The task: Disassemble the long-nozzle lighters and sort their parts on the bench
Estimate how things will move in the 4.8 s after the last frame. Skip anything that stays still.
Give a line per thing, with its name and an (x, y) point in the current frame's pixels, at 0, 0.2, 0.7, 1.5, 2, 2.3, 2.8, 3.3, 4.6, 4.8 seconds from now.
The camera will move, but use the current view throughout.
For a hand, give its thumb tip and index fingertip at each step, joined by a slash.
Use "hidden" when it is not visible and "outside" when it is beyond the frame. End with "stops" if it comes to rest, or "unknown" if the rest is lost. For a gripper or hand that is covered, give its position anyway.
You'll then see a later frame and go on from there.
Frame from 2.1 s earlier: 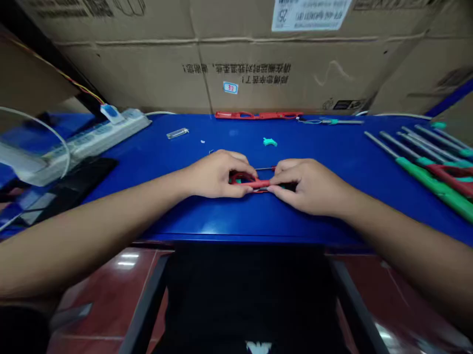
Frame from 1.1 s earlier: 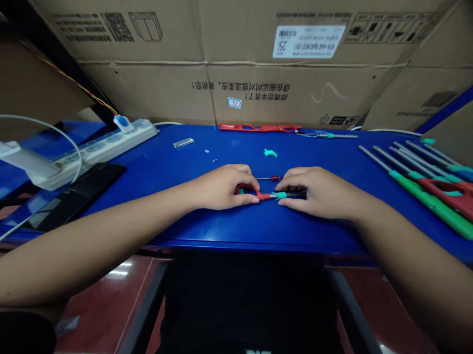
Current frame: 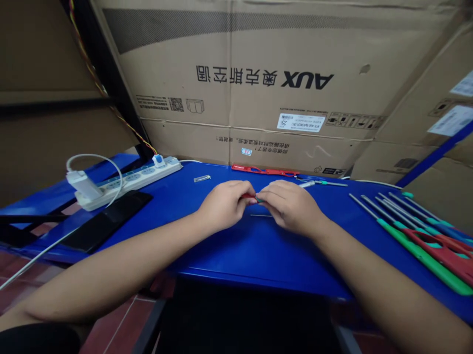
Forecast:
red long-nozzle lighter: (255, 198) (259, 199) (246, 167) (256, 174) (265, 169) (264, 169) (273, 195) (240, 225) stops
left hand: (252, 197)/(252, 199) (258, 203)/(250, 210) (249, 176)/(249, 176) (248, 178)/(250, 194) (262, 270)/(241, 255) (260, 282)/(241, 262) (207, 164)/(201, 168) (228, 199)/(224, 196) (251, 213)/(253, 214) (251, 213)/(253, 214)
right hand: (264, 202)/(256, 201) (272, 199)/(263, 195) (257, 197)/(259, 188) (259, 196)/(255, 194) (268, 189)/(264, 188) (266, 191)/(263, 192) (283, 209)/(277, 202) (254, 237)/(247, 223) (261, 213)/(248, 209) (261, 213)/(249, 208)

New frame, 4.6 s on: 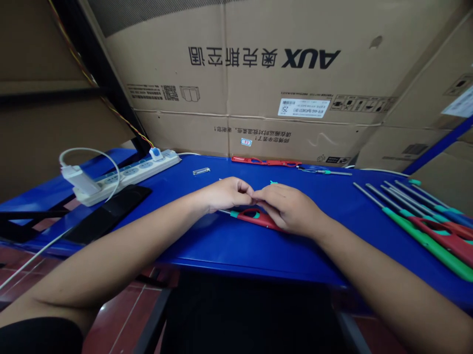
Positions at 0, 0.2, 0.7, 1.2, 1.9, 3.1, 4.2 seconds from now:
red long-nozzle lighter: (242, 215) (242, 215) (260, 218) (237, 215) (241, 214) (241, 214) (230, 213)
left hand: (252, 204)/(254, 205) (252, 204)/(253, 205) (273, 218)/(276, 206) (241, 228)/(252, 216) (250, 227)/(255, 219) (247, 225)/(255, 217) (264, 197)/(263, 203)
right hand: (262, 204)/(249, 200) (262, 204)/(250, 199) (281, 190)/(273, 190) (270, 211)/(265, 214) (259, 214)/(255, 218) (269, 228)/(264, 228) (267, 197)/(258, 196)

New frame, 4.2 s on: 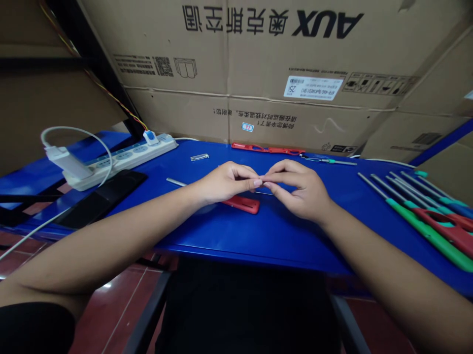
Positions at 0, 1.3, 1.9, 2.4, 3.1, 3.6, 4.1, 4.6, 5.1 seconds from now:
red long-nozzle lighter: (229, 201) (241, 201) (241, 201) (242, 200) (241, 202) (242, 202) (243, 206) stops
small screwdriver: (266, 194) (266, 194) (266, 194) (281, 197) (270, 185) (261, 183) (256, 181) (260, 183) (263, 183)
left hand: (266, 185)/(264, 191) (251, 216)/(257, 206) (252, 216)/(258, 207) (251, 215)/(258, 206) (254, 218)/(261, 208) stops
right hand: (269, 185)/(259, 184) (265, 206)/(255, 208) (266, 212)/(257, 211) (286, 203)/(287, 195) (292, 178)/(276, 183) (285, 172)/(268, 180) (257, 173)/(257, 176) (255, 174)/(269, 177) (272, 172)/(267, 176)

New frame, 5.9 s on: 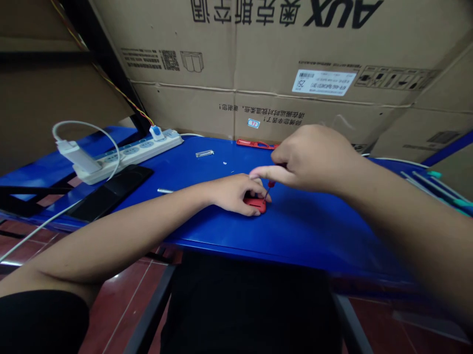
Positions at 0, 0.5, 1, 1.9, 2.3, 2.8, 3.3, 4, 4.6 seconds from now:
left hand: (259, 216)/(271, 205) (270, 199)/(272, 204) stops
right hand: (254, 172)/(283, 174) (279, 164)/(266, 165) (280, 165)/(270, 169) (270, 168)/(290, 175) (273, 168)/(286, 173) (275, 169)/(288, 175) (282, 175)/(279, 174) (276, 175)/(283, 176) (277, 177)/(278, 178)

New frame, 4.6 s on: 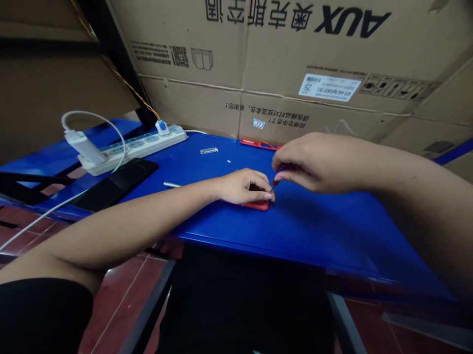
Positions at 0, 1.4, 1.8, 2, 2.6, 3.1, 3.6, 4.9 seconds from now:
red long-nozzle lighter: (246, 205) (246, 170) (262, 151) (277, 144) (466, 220) (449, 217) hidden hidden
red lighter casing half: (260, 145) (260, 145) (260, 145) (260, 145) (260, 145) (260, 145) (260, 145) (270, 219)
metal nozzle with wired igniter: hidden (340, 161) (340, 161) (340, 161) (340, 161) (340, 161) (338, 163) (320, 200)
left hand: (272, 199)/(273, 204) (253, 179)/(261, 165) (246, 142)/(250, 134) (225, 119)/(231, 123) (241, 133)/(244, 133) (243, 137)/(246, 138) (217, 134)/(217, 136) (262, 216)/(261, 207)
right hand: (282, 177)/(282, 178) (257, 185)/(252, 171) (272, 171)/(269, 161) (286, 168)/(283, 158) (472, 229)/(469, 220) (466, 204)/(460, 207) (335, 168)/(330, 163) (321, 207)/(315, 204)

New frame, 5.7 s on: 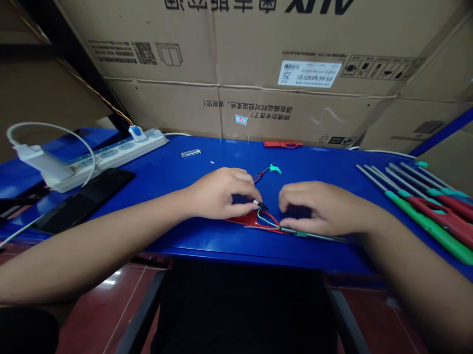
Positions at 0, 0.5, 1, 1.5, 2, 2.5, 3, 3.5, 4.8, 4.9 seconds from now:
red lighter casing half: (255, 220) (249, 220) (246, 218) (247, 217) (247, 218) (247, 218) (250, 214) (249, 213) (270, 211) (271, 212)
metal nozzle with wired igniter: (299, 233) (270, 217) (262, 220) (261, 220) (260, 220) (261, 221) (281, 218) (276, 216) (294, 214) (295, 213)
left hand: (258, 207)/(263, 208) (251, 218)/(259, 207) (244, 231)/(253, 215) (244, 229)/(252, 214) (245, 230)/(253, 215) (246, 229)/(254, 214) (243, 225)/(255, 218) (251, 225)/(255, 219) (260, 240)/(255, 242) (261, 242)/(255, 243)
right hand: (285, 227)/(284, 219) (271, 214)/(260, 210) (265, 219)/(252, 218) (264, 216)/(252, 216) (263, 217)/(252, 215) (267, 219)/(256, 219) (279, 224)/(276, 222) (275, 218)/(275, 217) (286, 218)/(281, 217) (287, 218)/(279, 217)

